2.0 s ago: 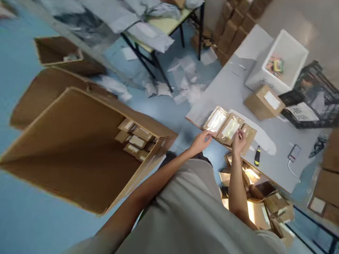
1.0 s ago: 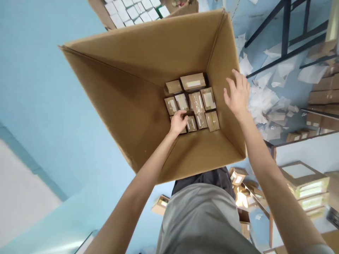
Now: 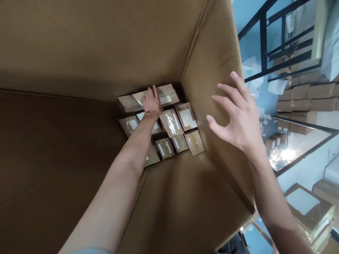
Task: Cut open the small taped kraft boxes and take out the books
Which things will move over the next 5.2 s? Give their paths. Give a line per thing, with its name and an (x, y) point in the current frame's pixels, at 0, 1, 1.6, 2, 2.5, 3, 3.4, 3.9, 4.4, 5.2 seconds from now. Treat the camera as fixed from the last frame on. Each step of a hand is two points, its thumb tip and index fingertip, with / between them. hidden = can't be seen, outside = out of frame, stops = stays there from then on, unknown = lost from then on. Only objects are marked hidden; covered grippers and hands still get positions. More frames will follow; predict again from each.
small taped kraft box with white label: (309, 210) (309, 210) (309, 210) (305, 204) (336, 187) (313, 175) (326, 181) (331, 184) stops
small taped kraft box with white label: (322, 236) (322, 236) (322, 236) (313, 222) outside (317, 192) (330, 199) stops
small kraft box wrapped in shiny tape: (327, 251) (327, 251) (327, 251) (317, 240) outside (327, 214) (333, 217) stops
small taped kraft box with narrow label: (158, 97) outside outside (318, 251) outside (337, 231) stops
oblong taped kraft box with wide label: (330, 202) (330, 202) (330, 202) (330, 202) (330, 202) (330, 202) (324, 193) outside outside (324, 241)
left hand: (162, 110)/(152, 87) outside (311, 215)/(299, 197) (317, 213)/(295, 196) outside/(321, 178) (320, 183)/(308, 169) (325, 194)/(324, 174) (328, 204)/(326, 183) outside (332, 241)/(332, 220)
right hand: (204, 117)/(207, 104) outside outside outside/(291, 238) (334, 239)/(319, 229) unknown

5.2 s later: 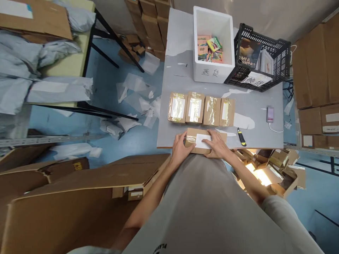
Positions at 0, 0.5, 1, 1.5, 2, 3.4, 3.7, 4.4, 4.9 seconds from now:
small taped kraft box with white label: (177, 108) (177, 108) (177, 101) (182, 90) stops
small taped kraft box with white label: (195, 109) (195, 109) (195, 101) (200, 89) stops
small kraft box wrapped in shiny tape: (212, 111) (212, 111) (212, 103) (216, 91) stops
small taped kraft box with narrow label: (227, 112) (227, 112) (228, 105) (231, 93) stops
oblong taped kraft box with wide label: (204, 141) (203, 138) (203, 138) (203, 138) (204, 138) (207, 132) (205, 132) (210, 133) (208, 132)
left hand: (194, 144)/(188, 131) (174, 123)/(165, 118) (181, 110)/(174, 109) (185, 99)/(179, 97) (189, 131)/(189, 134) (195, 140)/(192, 134) (191, 144)/(191, 138) (197, 135)/(194, 132) (196, 143)/(192, 134)
right hand: (205, 155)/(200, 141) (219, 128)/(227, 119) (224, 115)/(229, 113) (229, 105)/(230, 105) (221, 139)/(217, 141) (222, 137)/(219, 135) (221, 141)/(219, 139) (226, 132)/(223, 132) (222, 140)/(221, 134)

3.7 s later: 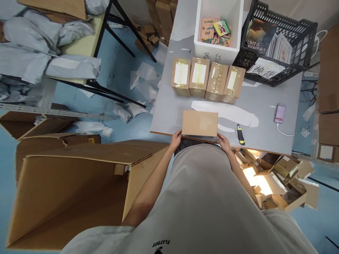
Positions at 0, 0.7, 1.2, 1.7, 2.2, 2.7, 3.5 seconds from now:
left hand: (183, 133)/(185, 128) (188, 125)/(188, 121) (188, 134)/(187, 125) (187, 129)/(188, 125) (184, 131)/(186, 127) (184, 126)/(185, 121) (180, 131)/(179, 125)
right hand: (216, 135)/(215, 133) (220, 126)/(219, 126) (217, 135)/(218, 129) (217, 131)/(215, 130) (219, 134)/(217, 131) (220, 127)/(219, 124) (221, 133)/(221, 127)

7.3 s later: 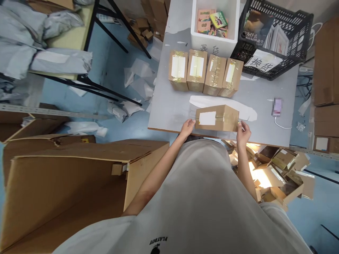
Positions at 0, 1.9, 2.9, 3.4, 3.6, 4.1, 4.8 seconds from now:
oblong taped kraft box with wide label: (217, 119) (215, 119) (191, 117) (207, 116) (209, 110) (201, 116) (202, 109)
left hand: (196, 120)/(194, 119) (222, 136)/(222, 124) (183, 119)/(184, 121) (189, 116)/(190, 115) (191, 114)/(191, 108) (184, 129)/(184, 122) (183, 105)/(185, 107)

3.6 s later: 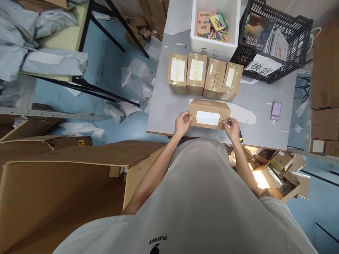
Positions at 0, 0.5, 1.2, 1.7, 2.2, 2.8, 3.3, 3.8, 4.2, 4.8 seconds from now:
small taped kraft box with white label: (177, 72) (177, 72) (177, 72) (177, 72) (176, 68) (199, 73) stops
small taped kraft box with white label: (197, 72) (197, 72) (197, 72) (197, 72) (194, 71) (216, 76) stops
small kraft box wrapped in shiny tape: (215, 77) (215, 77) (215, 77) (215, 77) (212, 76) (232, 80) stops
small taped kraft box with narrow label: (232, 80) (232, 80) (232, 80) (232, 80) (229, 79) (248, 83) stops
oblong taped kraft box with wide label: (209, 115) (201, 120) (202, 114) (196, 121) stops
black and yellow utility knife: (240, 135) (240, 135) (240, 135) (240, 135) (240, 135) (240, 135) (236, 130) (223, 126) (200, 128) (186, 124)
left hand: (190, 119)/(191, 113) (183, 133)/(183, 126) (183, 109)/(184, 111) (170, 105)/(171, 106) (177, 78)/(173, 77) (199, 83)/(193, 80) (176, 110)/(174, 110) (184, 123)/(180, 113) (184, 129)/(183, 117) (184, 129)/(184, 116)
right hand: (223, 120)/(225, 117) (211, 135)/(214, 132) (222, 118)/(218, 117) (223, 113)/(222, 115) (225, 88)/(231, 87) (243, 93)/(246, 93) (232, 131)/(235, 130) (222, 119)/(220, 123) (200, 129)/(199, 126) (188, 125)/(189, 121)

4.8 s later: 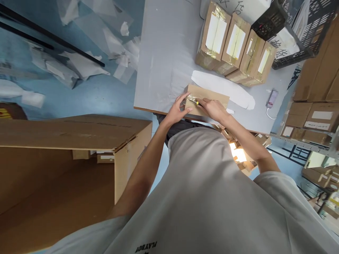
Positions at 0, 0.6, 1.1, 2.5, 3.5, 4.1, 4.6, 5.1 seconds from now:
oblong taped kraft box with wide label: (207, 103) (207, 101) (207, 104) (200, 105) (205, 99) (219, 102) stops
black and yellow utility knife: (200, 104) (197, 100) (225, 108) (229, 114) (238, 110) (245, 98) (217, 109) (216, 109)
left hand: (193, 110)/(190, 94) (193, 109)/(189, 93) (193, 108)/(188, 93) (191, 95)/(178, 81) (182, 90)/(177, 94) (206, 92)/(203, 90) (207, 93)/(205, 91) (207, 93)/(206, 91)
right hand: (198, 106)/(196, 101) (198, 100)/(196, 99) (224, 109)/(221, 110) (227, 117)/(218, 110) (223, 103)/(225, 104) (235, 99)/(237, 95) (212, 111)/(210, 100) (213, 113)/(210, 101)

